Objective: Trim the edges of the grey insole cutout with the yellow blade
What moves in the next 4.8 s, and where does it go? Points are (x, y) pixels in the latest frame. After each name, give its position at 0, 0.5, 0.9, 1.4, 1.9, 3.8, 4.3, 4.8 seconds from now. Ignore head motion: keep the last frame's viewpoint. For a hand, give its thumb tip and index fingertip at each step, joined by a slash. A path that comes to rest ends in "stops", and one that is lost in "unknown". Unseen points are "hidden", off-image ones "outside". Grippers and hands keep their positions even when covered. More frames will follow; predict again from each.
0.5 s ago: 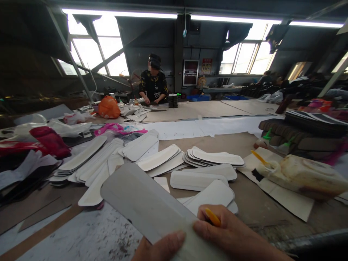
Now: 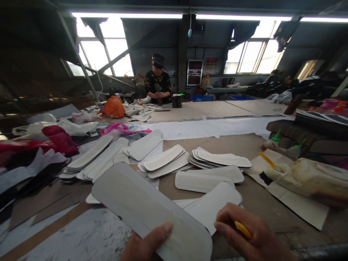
grey insole cutout: (159, 218) (153, 219) (156, 220) (151, 213) (141, 213) (161, 219) (163, 221) (163, 220)
yellow-handled blade: (243, 230) (215, 247) (222, 236) (217, 252) (231, 229) (210, 242) (213, 232) (221, 226)
right hand: (215, 226)/(218, 234) (203, 223)/(199, 234) (207, 221)/(199, 223) (203, 242)/(197, 249) (218, 218)/(211, 217) (196, 249)/(196, 237) (199, 227)/(203, 236) (202, 227)/(212, 238)

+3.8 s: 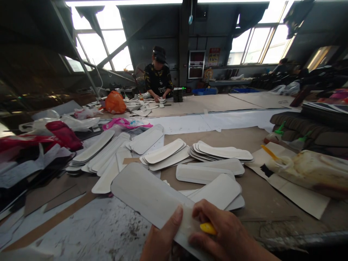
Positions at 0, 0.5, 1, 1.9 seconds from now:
grey insole cutout: (162, 207) (164, 209) (165, 208) (180, 204)
yellow-handled blade: (209, 228) (212, 219) (220, 213) (224, 214)
right hand: (196, 234)/(196, 223) (199, 215)/(203, 223) (202, 215)/(212, 224) (204, 212)/(210, 227)

